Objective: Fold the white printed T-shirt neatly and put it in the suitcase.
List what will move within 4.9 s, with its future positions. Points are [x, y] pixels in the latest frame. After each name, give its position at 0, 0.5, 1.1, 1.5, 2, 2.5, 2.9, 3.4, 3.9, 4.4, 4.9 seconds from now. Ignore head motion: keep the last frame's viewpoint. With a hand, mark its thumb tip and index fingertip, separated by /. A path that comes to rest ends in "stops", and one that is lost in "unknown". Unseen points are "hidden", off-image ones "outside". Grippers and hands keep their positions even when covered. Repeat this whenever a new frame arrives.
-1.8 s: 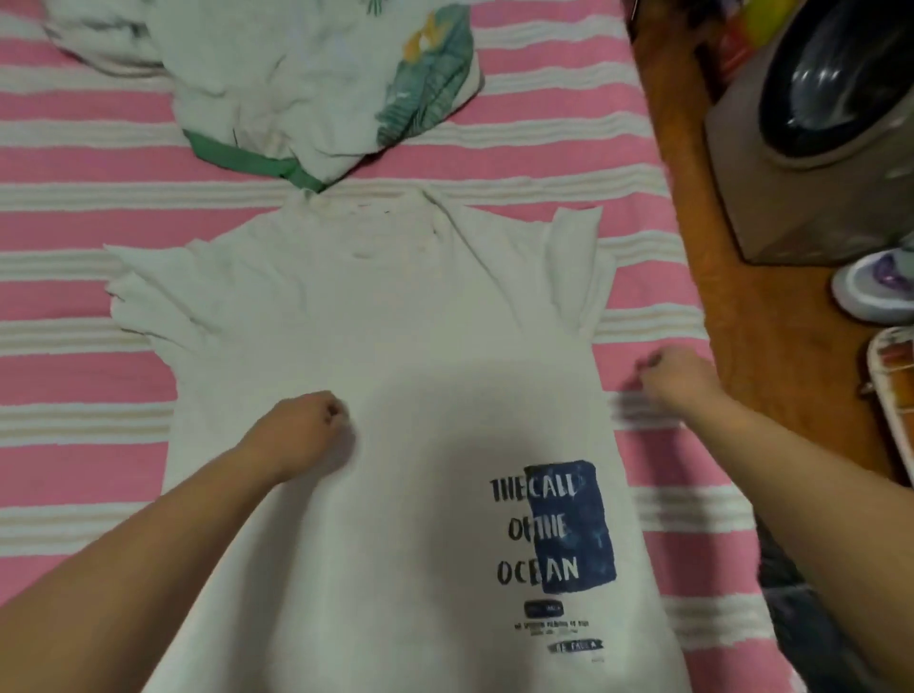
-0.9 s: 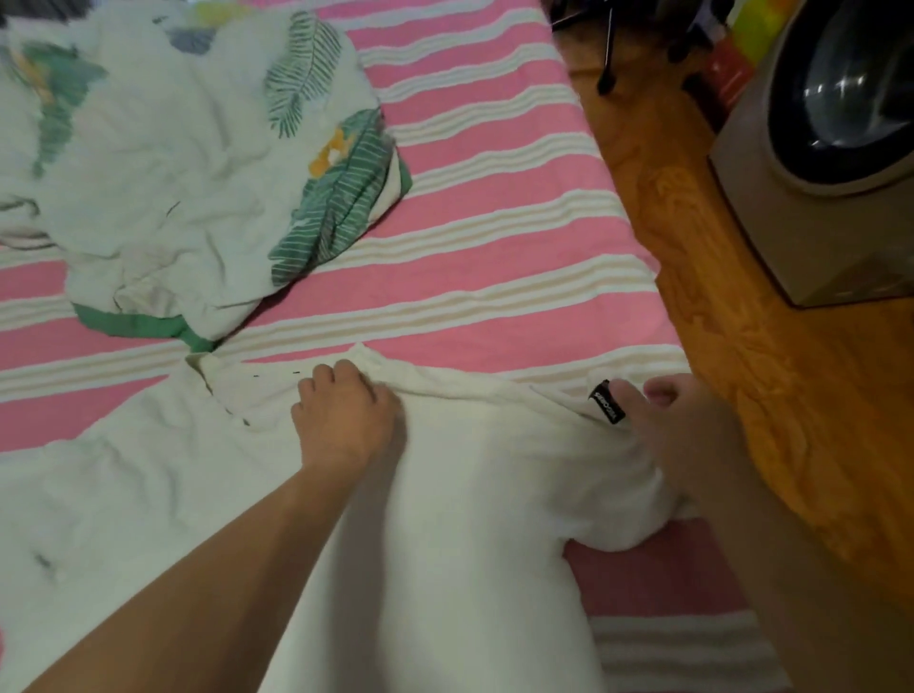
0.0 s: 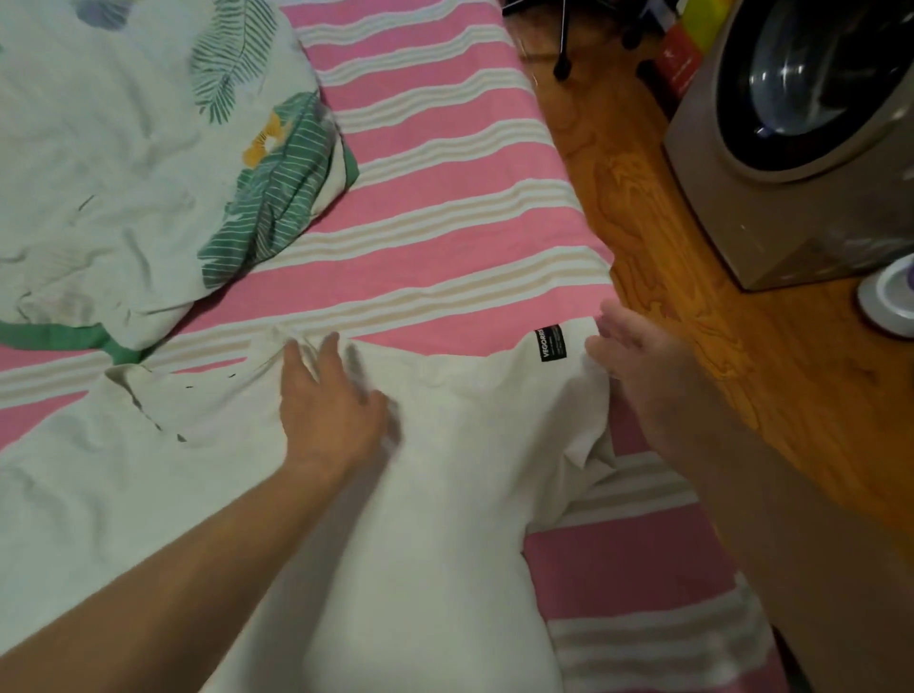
white printed T-shirt: [328, 586] [342, 612] outside outside outside outside outside outside [158, 634] [90, 642] [126, 659]
left hand: [375, 387]/[335, 339] [456, 445]/[439, 383] [310, 532]/[323, 509] [173, 617]/[185, 594] [263, 562]/[263, 534] outside outside [89, 523]/[101, 464] [234, 418]/[246, 403] [20, 474]/outside outside
right hand: [592, 341]/[603, 311] [615, 471]/[634, 478] [576, 431]/[592, 444] [304, 676]/[310, 598] outside outside outside outside [229, 570]/[216, 599] [210, 494]/[232, 444] [127, 510]/[156, 447]

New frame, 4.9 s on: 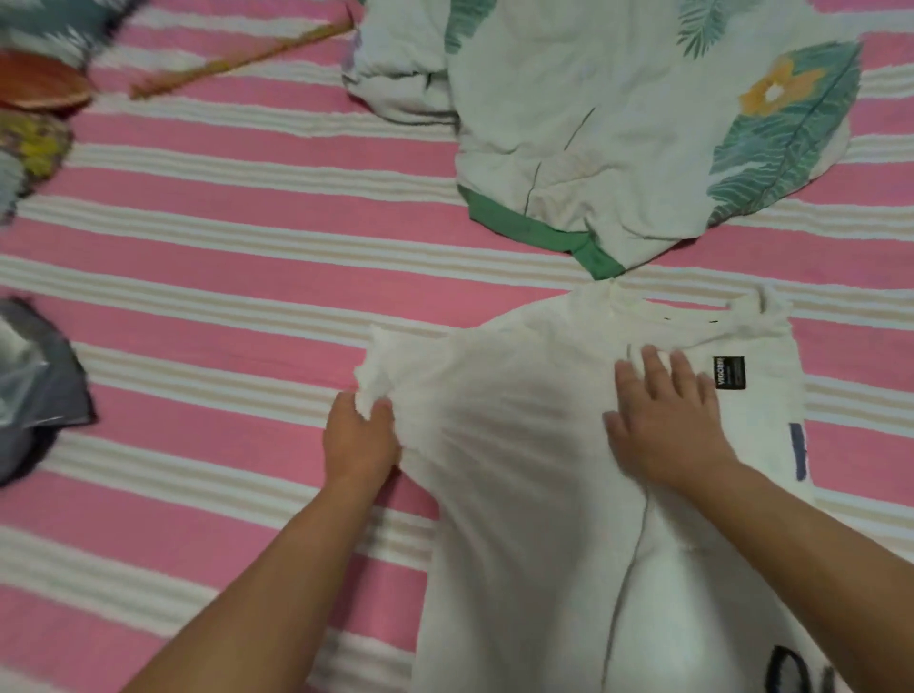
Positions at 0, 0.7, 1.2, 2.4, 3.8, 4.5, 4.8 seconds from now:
white printed T-shirt: [600, 536] [513, 565] [517, 507] [541, 560] [695, 635] [702, 599] [712, 561]
left hand: [383, 402]/[376, 408] [354, 475]/[354, 483] [365, 434]/[366, 445] [404, 509]/[390, 454] outside outside [702, 432]/[675, 391]
right hand: [609, 411]/[623, 362] [356, 341]/[367, 344] [368, 323]/[348, 320] [459, 378]/[450, 366] [898, 469]/[901, 456] [899, 443]/[896, 439] [868, 381]/[846, 384]

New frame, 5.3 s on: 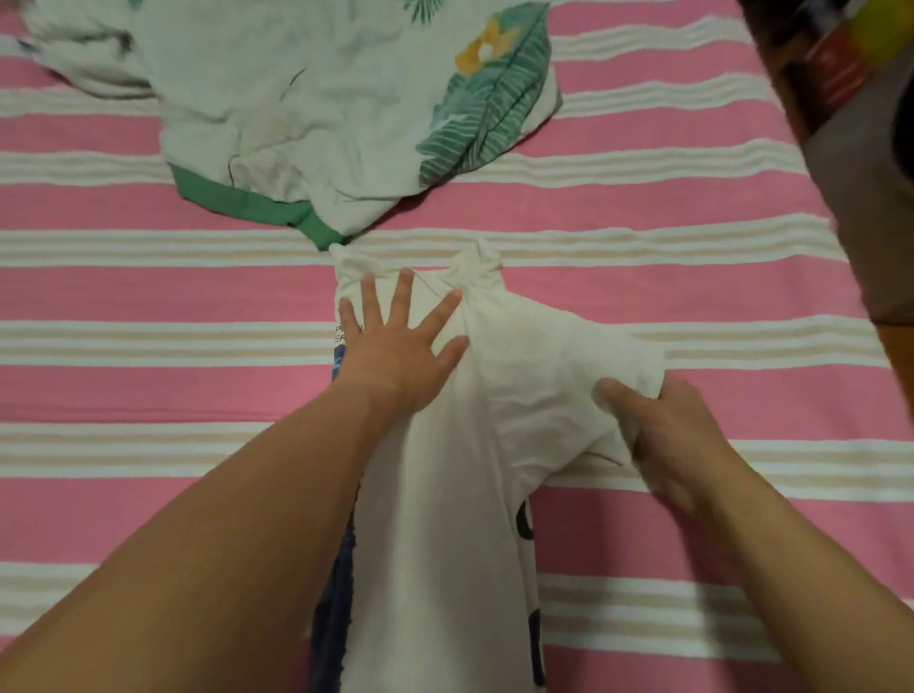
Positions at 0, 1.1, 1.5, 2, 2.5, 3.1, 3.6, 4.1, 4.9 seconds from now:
white printed T-shirt: [443, 500] [421, 485] [408, 679] [424, 680] outside outside outside outside outside
left hand: [461, 335]/[451, 287] [371, 281]/[362, 289] [312, 588]/[356, 516] [432, 471]/[432, 410] outside outside outside outside outside
right hand: [602, 381]/[590, 376] [476, 290]/[485, 288] [547, 558]/[520, 548] [432, 484]/[434, 420] outside outside outside outside outside/[474, 667]

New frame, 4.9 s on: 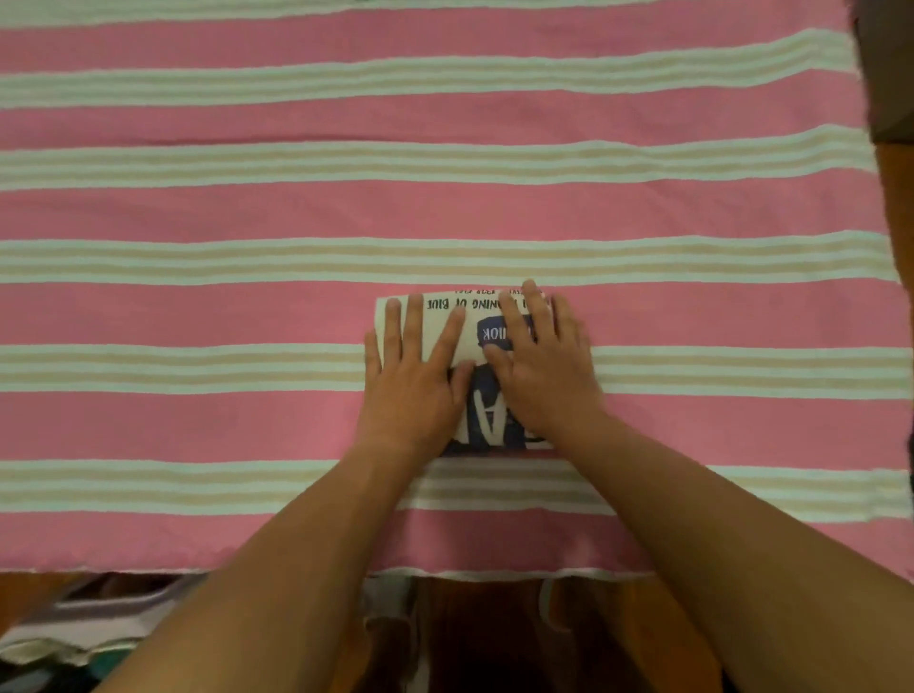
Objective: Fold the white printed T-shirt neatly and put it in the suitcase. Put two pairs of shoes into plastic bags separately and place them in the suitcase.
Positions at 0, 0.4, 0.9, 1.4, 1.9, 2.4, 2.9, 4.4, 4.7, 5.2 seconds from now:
white printed T-shirt: [474, 372] [473, 414] outside outside outside outside outside hidden hidden hidden
left hand: [462, 356]/[447, 303] [447, 398]/[430, 337] outside outside outside outside [814, 625]/[800, 635] outside outside outside
right hand: [488, 337]/[506, 288] [513, 394]/[523, 343] outside outside outside outside outside outside/[389, 681] outside outside

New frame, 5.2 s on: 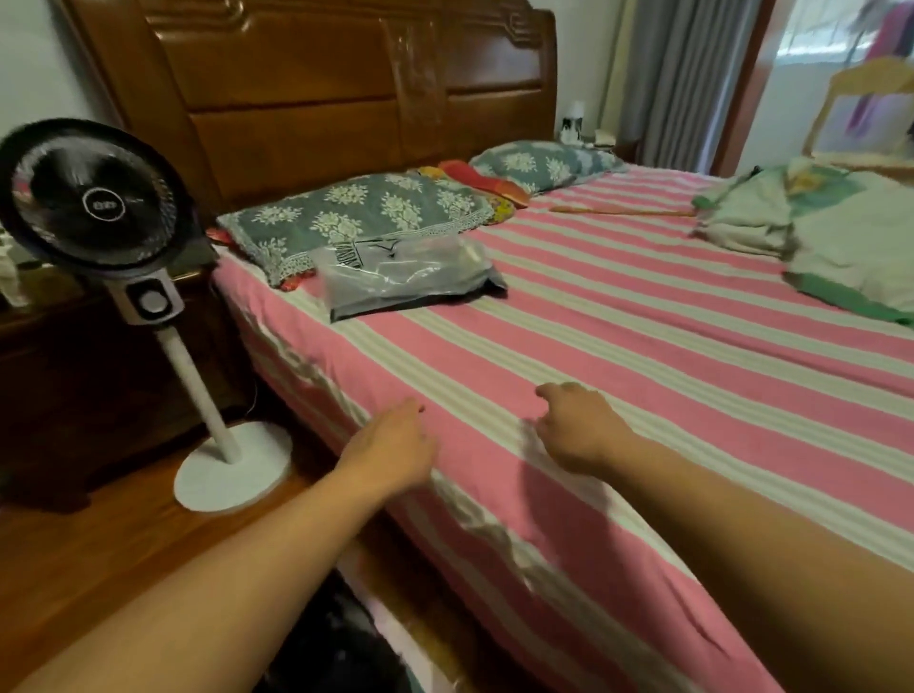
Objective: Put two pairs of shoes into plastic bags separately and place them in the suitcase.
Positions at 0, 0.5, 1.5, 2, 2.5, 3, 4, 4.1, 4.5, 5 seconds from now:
clear plastic bag with black logo: [404, 270] [401, 271] [417, 266] [455, 313] outside outside outside outside outside outside
left hand: [425, 433]/[421, 403] [347, 308]/[351, 293] [398, 311]/[375, 287] [476, 400]/[497, 368] outside outside [658, 596]/[678, 595] [612, 549]/[626, 550] outside outside
right hand: [537, 415]/[538, 386] [457, 373]/[462, 354] [466, 357]/[471, 360] [573, 414]/[585, 364] outside outside outside outside outside outside

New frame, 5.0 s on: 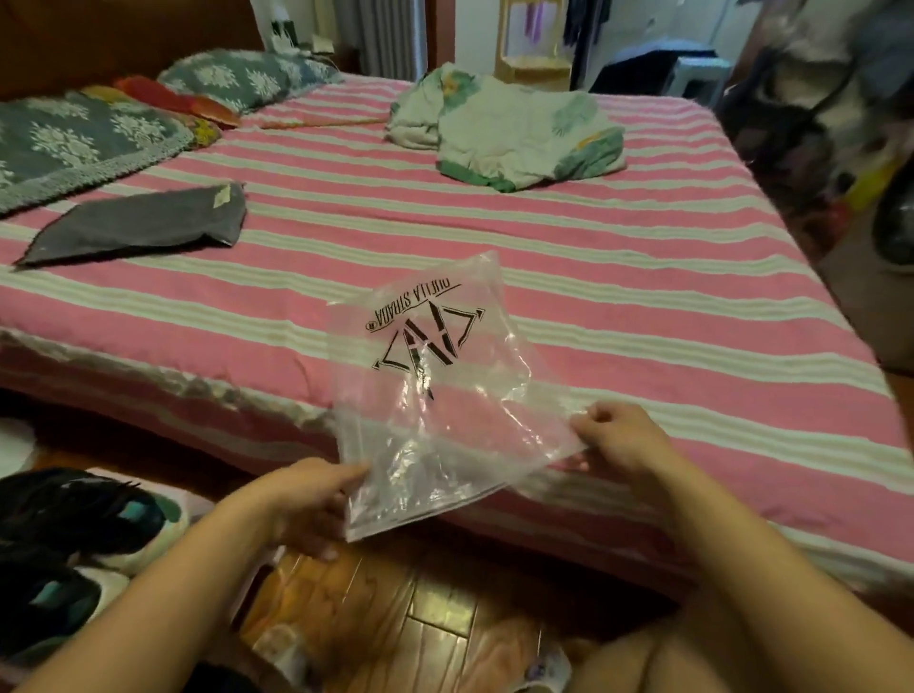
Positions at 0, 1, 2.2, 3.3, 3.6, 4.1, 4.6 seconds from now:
clear plastic bag with black logo: [440, 397] [484, 393] [352, 372] [441, 315] [448, 310] [424, 350] [444, 370]
black sneaker with cream sole: [86, 517] [86, 517] [63, 401] [580, 447] [572, 432] [527, 420] [497, 366]
left hand: [369, 463]/[357, 490] [472, 375]/[469, 333] outside [415, 359]/[413, 362] [447, 316]/[443, 320] [481, 334]/[484, 335] [427, 383]/[434, 349]
right hand: [573, 423]/[576, 435] [607, 428]/[607, 432] [134, 461]/[149, 431] [692, 477]/[708, 455] [652, 446]/[676, 424] [563, 448]/[575, 406] [506, 425]/[524, 400]

